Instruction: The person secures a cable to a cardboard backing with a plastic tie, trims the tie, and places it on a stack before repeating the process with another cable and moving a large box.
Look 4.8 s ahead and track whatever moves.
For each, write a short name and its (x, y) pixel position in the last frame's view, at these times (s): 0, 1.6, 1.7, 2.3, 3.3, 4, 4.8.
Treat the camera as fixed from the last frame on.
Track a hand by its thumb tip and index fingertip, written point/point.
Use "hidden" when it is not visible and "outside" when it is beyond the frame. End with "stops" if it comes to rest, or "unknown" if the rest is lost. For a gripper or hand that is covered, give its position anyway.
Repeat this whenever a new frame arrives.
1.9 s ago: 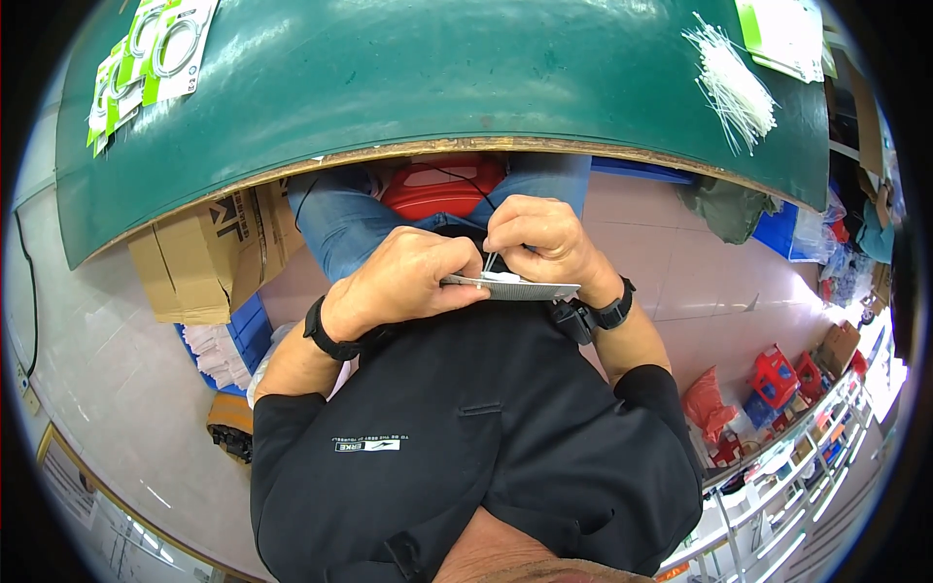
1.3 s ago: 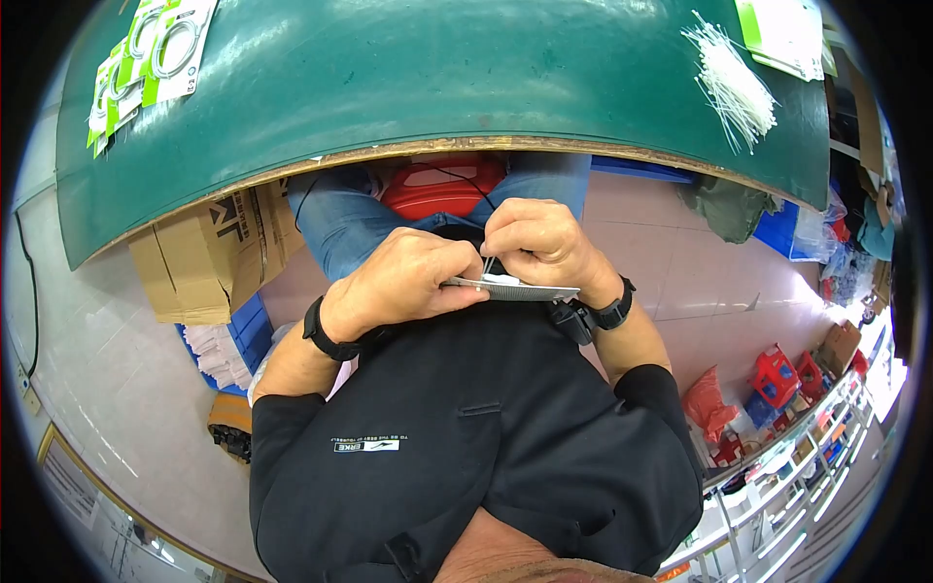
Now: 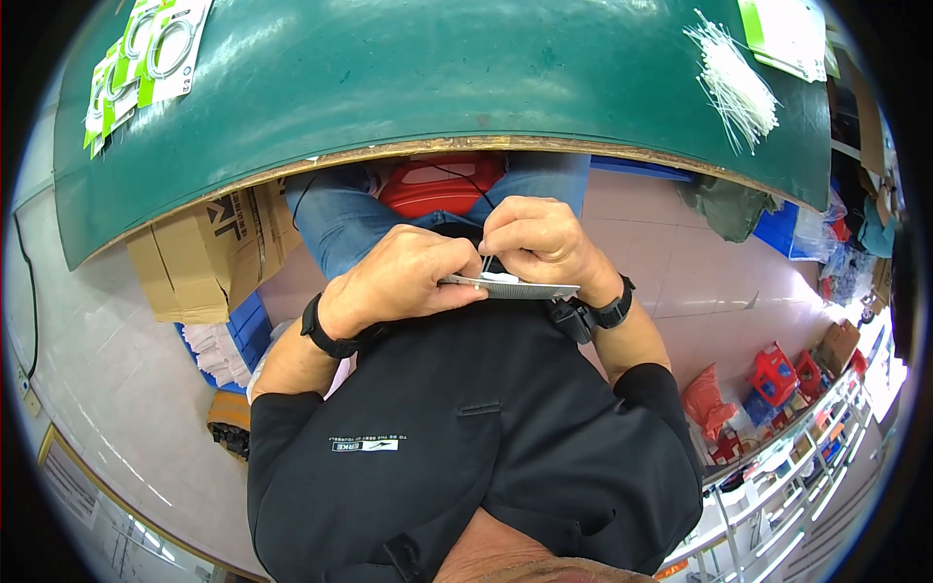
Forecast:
green and white backing card: (518, 289) (486, 259) (477, 247) (407, 138) (422, 146) (413, 151) (441, 149)
coiled white cable: (500, 277) (467, 241) (457, 229) (356, 143) (375, 143) (373, 154) (400, 152)
white zip tie: (483, 271) (440, 258) (425, 250) (386, 187) (404, 179) (386, 217) hidden
left hand: (477, 295)/(462, 279) (452, 274)/(419, 248) (440, 263)/(405, 236) (372, 186)/(346, 185) (384, 179)/(364, 176) (370, 209)/(360, 210) (374, 144)/(348, 99)
right hand: (504, 247)/(490, 249) (516, 209)/(506, 200) (534, 179)/(524, 167) (394, 214)/(407, 216) (407, 185)/(406, 187) (394, 233)/(391, 228) (459, 186)/(441, 162)

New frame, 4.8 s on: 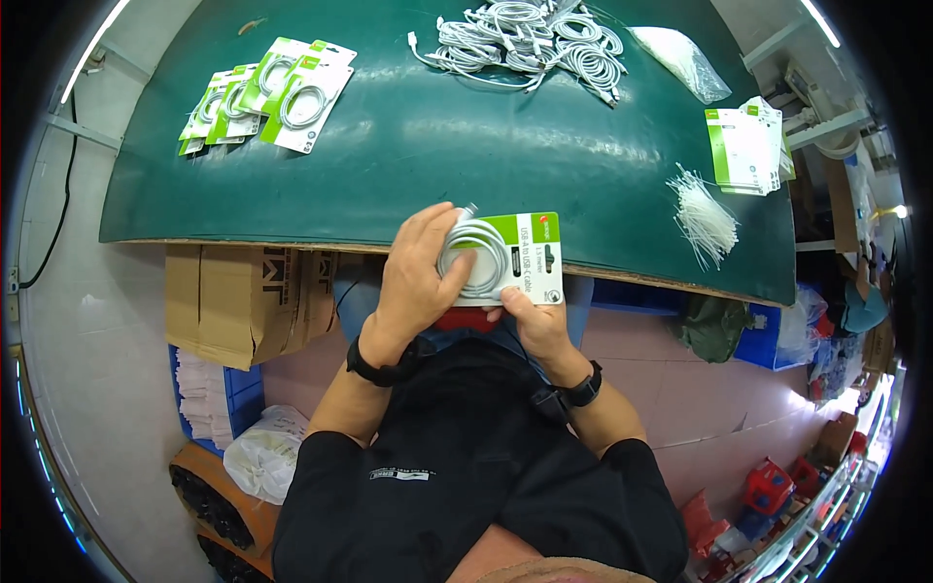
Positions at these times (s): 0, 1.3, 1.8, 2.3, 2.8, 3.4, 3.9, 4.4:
green and white backing card: (501, 261) (494, 349) (494, 355) (491, 358) (486, 364) stops
coiled white cable: (474, 258) (484, 345) (487, 354) (482, 356) (478, 364) stops
left hand: (461, 247)/(452, 211) (473, 333)/(469, 319) (473, 350)/(475, 329) (461, 351)/(464, 332) (474, 359)/(474, 338) (472, 357)/(470, 338) (470, 358)/(466, 343) (467, 359)/(463, 344)
right hand: (507, 291)/(496, 273) (496, 320)/(495, 309) (492, 324)/(494, 316) (501, 325)/(503, 318) (500, 344)/(500, 335) (498, 350)/(500, 336) stops

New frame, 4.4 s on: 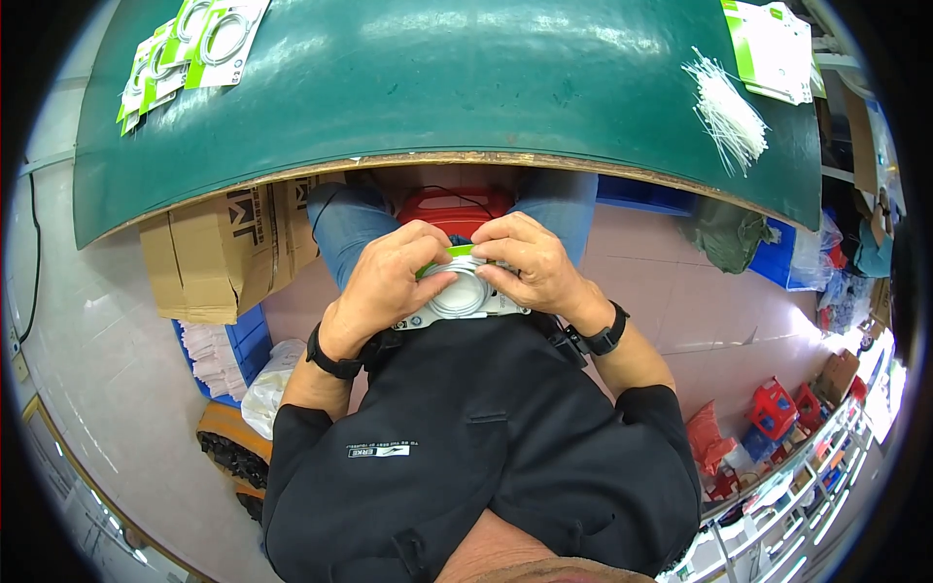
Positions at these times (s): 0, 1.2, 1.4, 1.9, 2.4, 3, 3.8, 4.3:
green and white backing card: (466, 289) (467, 270) (470, 264) (465, 263) (466, 250) (463, 230) (372, 180) (367, 184)
coiled white cable: (458, 289) (450, 274) (453, 269) (448, 268) (448, 255) (441, 240) (349, 224) (341, 229)
white zip tie: hidden hidden hidden hidden (703, 107) (640, 76) (432, 183) (431, 183)
left hand: (450, 279)/(443, 262) (435, 263)/(426, 250) (437, 254)/(427, 241) (434, 253)/(423, 242) (432, 241)/(421, 228) (422, 226)/(410, 215) (360, 178)/(382, 159) (371, 180)/(392, 154)
right hand: (483, 268)/(483, 256) (570, 205)/(575, 192) (702, 151)/(708, 143) (701, 121)/(707, 123) (704, 120)/(707, 121) (644, 110)/(643, 90) (459, 187)/(461, 184) (459, 190)/(461, 187)

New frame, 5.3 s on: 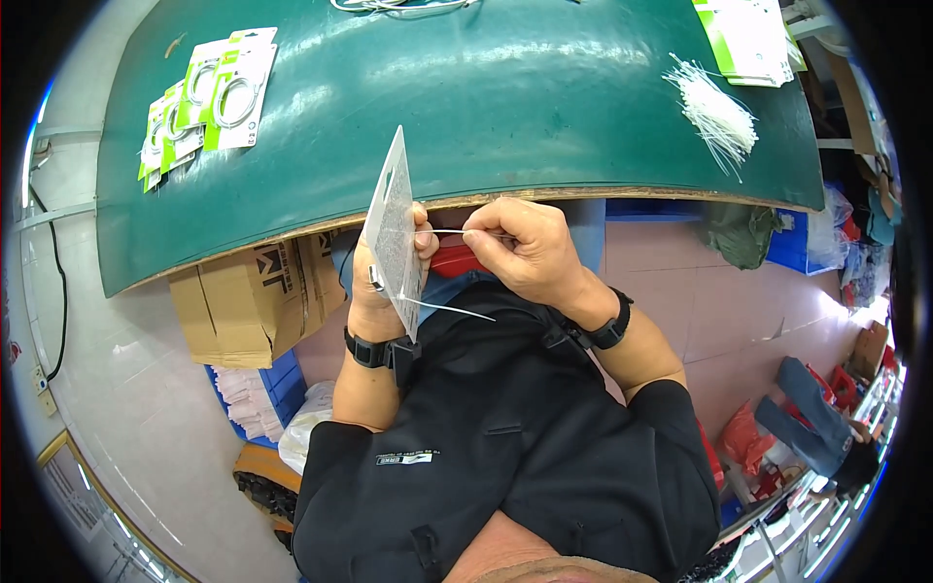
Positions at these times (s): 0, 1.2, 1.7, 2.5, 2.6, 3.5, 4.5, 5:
green and white backing card: (392, 233) (436, 223) (440, 230) (453, 255) (458, 268) (493, 259) (484, 302) (484, 303)
coiled white cable: (373, 274) (423, 235) (428, 240) (441, 261) (449, 273) (487, 271) (483, 306) (484, 309)
white zip tie: (443, 308) (469, 272) (471, 278) (478, 311) (489, 316) hidden hidden hidden
white zip tie: hidden (431, 193) hidden hidden hidden hidden (478, 267) (482, 270)
left hand: (393, 230)/(410, 206) (407, 217)/(406, 213) (418, 223)/(415, 219) (438, 247)/(429, 238) (444, 254)/(434, 243) (473, 265)/(457, 249) (490, 295)/(469, 279) (485, 296)/(478, 262)

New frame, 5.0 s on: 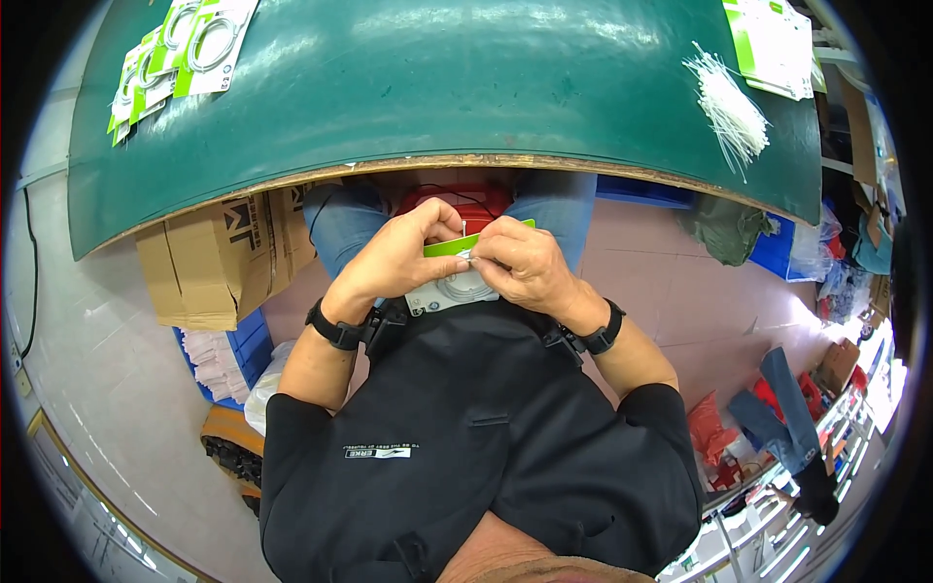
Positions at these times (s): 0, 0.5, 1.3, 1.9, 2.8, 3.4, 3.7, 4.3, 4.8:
left hand: (466, 266)/(460, 229) (462, 262)/(463, 245) (463, 263)/(462, 253) (461, 259)/(462, 252) (463, 270)/(462, 264) stops
right hand: (481, 259)/(481, 256) (482, 259)/(481, 254) (488, 270)/(487, 267) (490, 284)/(491, 281) (495, 293)/(497, 289) stops

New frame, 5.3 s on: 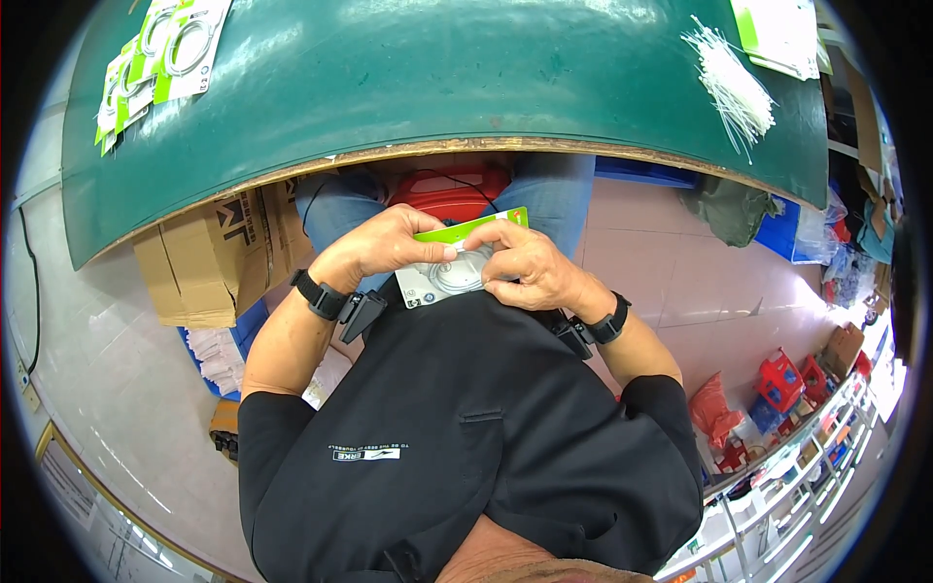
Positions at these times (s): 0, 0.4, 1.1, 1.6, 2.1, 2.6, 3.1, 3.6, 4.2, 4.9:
green and white backing card: (458, 261) (457, 257) (468, 266) (468, 267) (470, 264) (470, 261) (472, 261) (472, 263) (463, 267) (439, 274)
coiled white cable: (458, 268) (456, 264) (477, 263) (477, 265) (479, 262) (479, 258) (480, 257) (479, 258) (471, 263) (454, 276)
right hand: (493, 283)/(491, 282) (490, 275)/(488, 273) (492, 225)/(492, 228) (493, 220)/(493, 222) (490, 217)/(492, 210) (484, 209)/(489, 201) (489, 210)/(485, 209) (492, 220)/(485, 214) (482, 227)/(475, 226) (479, 249)/(463, 247)

